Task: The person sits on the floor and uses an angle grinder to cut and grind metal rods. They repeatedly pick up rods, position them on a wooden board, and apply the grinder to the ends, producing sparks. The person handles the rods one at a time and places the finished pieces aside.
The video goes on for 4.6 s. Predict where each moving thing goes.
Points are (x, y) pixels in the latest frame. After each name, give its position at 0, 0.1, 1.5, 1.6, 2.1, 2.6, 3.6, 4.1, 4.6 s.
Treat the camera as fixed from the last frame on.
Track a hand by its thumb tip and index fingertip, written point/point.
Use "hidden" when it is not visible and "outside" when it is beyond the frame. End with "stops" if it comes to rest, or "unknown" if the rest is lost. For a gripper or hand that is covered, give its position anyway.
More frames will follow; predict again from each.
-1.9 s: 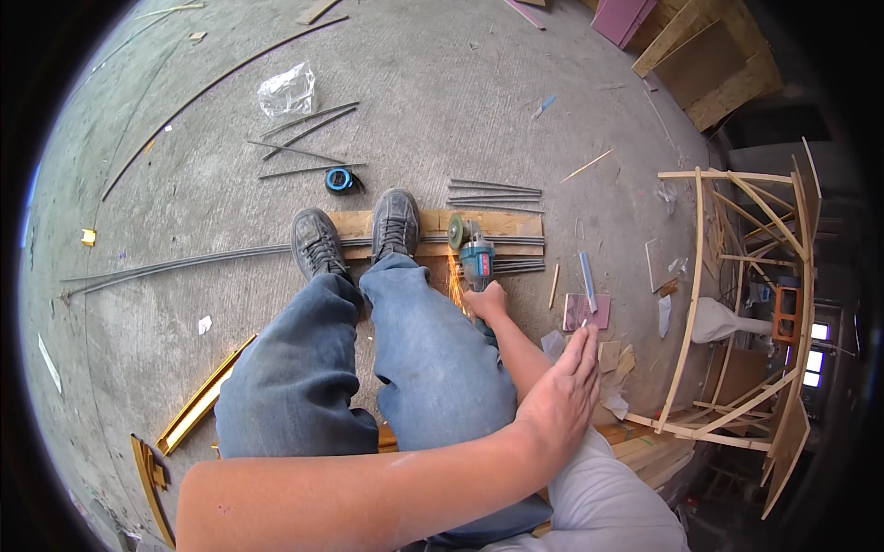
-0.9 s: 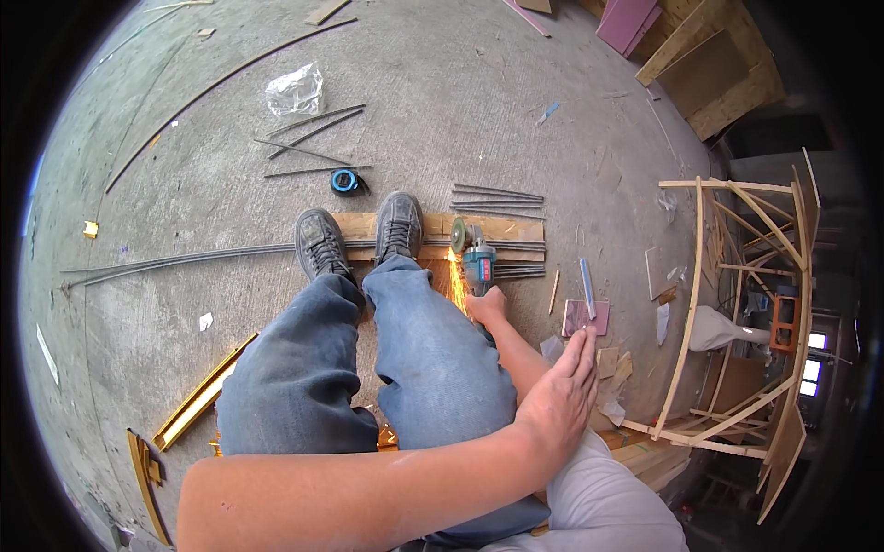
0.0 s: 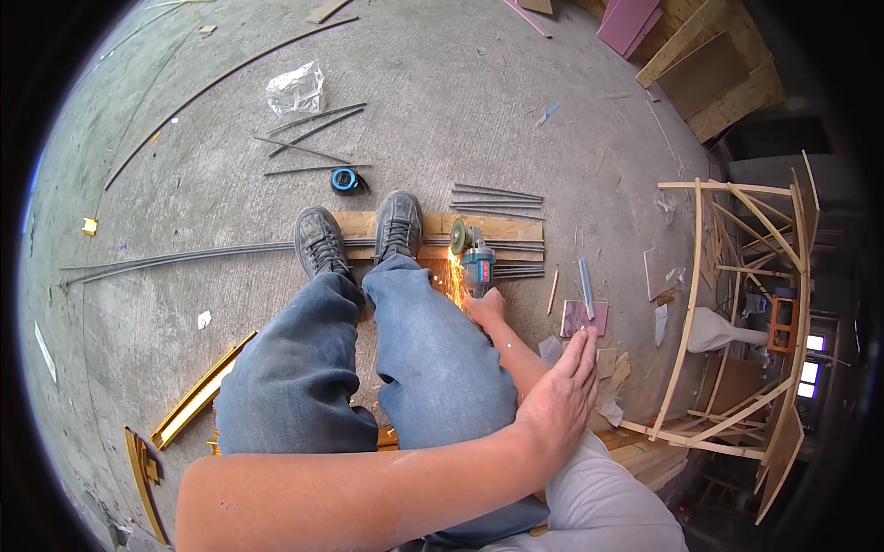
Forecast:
teal cordless angle grinder: (479, 270) (481, 270) (480, 271) (478, 270) (481, 296) (526, 344) (529, 358) (540, 355) (540, 355)
bunch of short metal rod pieces: hidden hidden hidden hidden (499, 245) (499, 245) (499, 245) (505, 247) (505, 262)
right hand: (467, 299)/(484, 298) (467, 298)/(485, 298) (466, 301)/(482, 300) (464, 299)/(480, 298) (469, 323)/(485, 319) (512, 363)/(510, 367) (512, 374)/(522, 376) (481, 275)/(495, 255) (471, 277)/(484, 263)

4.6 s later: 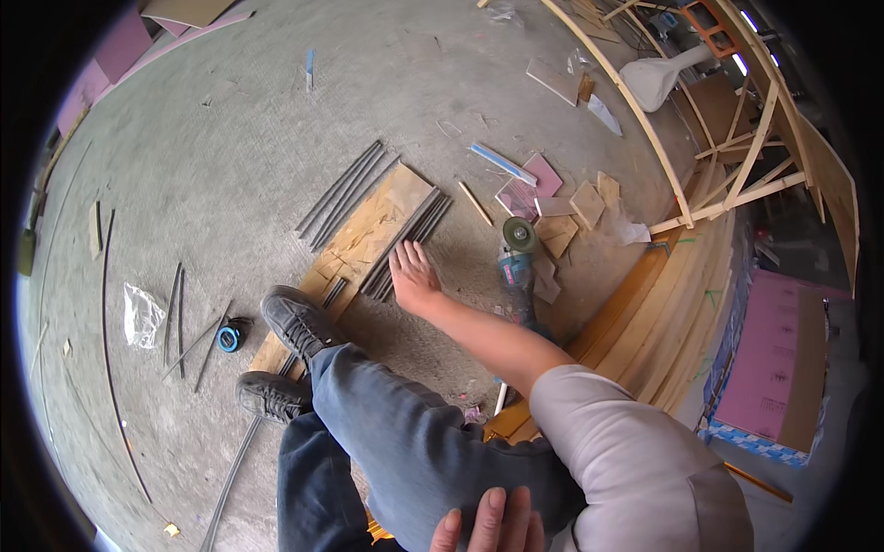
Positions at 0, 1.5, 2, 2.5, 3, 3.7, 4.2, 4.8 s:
bundle of long metal rods: (256, 422) (256, 422) (257, 426) (258, 427) (291, 379) (290, 364) (298, 362) (341, 305)
left hand: outside/(522, 523) (256, 454)/(246, 444) (258, 454)/(248, 446) (254, 449)/(249, 449) (252, 447)/(254, 452) (257, 427)/(257, 423) (253, 451)/(246, 450) (251, 430)/(259, 438)
right hand: (395, 276)/(392, 253) (331, 304)/(335, 304) (331, 306)/(338, 307) (332, 304)/(338, 306) (335, 301)/(337, 302) (321, 282)/(323, 290) (367, 231)/(366, 235) (388, 217)/(389, 223)

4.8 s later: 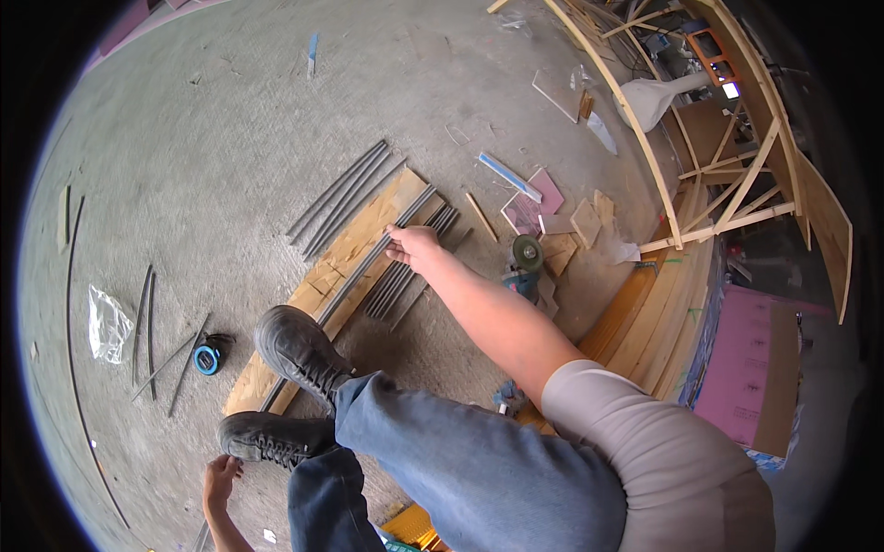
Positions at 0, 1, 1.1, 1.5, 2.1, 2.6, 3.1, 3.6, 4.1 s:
teal cordless angle grinder: (522, 286) (522, 286) (522, 286) (522, 286) (522, 286) (505, 290) (520, 278) (442, 250) (399, 278)
bundle of long metal rods: (323, 317) (322, 315) (320, 317) (320, 317) (244, 487) stops
left hand: (233, 458)/(241, 465) (231, 457)/(238, 465) (230, 457)/(237, 465) (232, 454)/(235, 460) (202, 479)/(198, 464) outside (618, 478)/(603, 475) (610, 487)/(596, 485) (604, 500)/(587, 495)
right hand: (386, 226)/(387, 232) (385, 227)/(395, 243) (385, 227)/(395, 243) (385, 226)/(397, 244) (390, 244)/(402, 262) (514, 305)/(510, 311) (507, 303)/(510, 296) (436, 293)/(449, 286) (413, 311)/(422, 291)

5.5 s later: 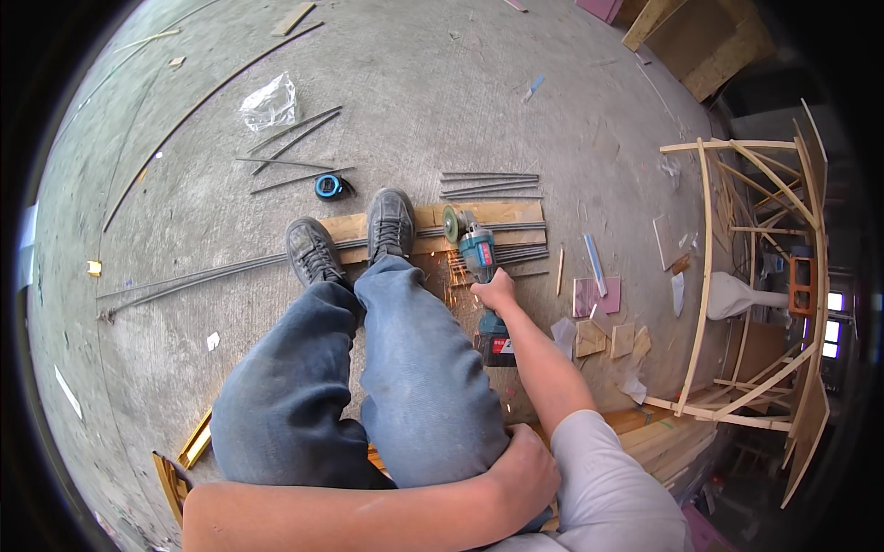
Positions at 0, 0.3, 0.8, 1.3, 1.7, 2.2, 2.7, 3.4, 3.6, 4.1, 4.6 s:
left hand: (534, 478)/(523, 466) (537, 479)/(524, 470) (538, 477)/(526, 467) (539, 478)/(528, 467) (540, 479)/(530, 467) (565, 446)/(575, 405) unknown

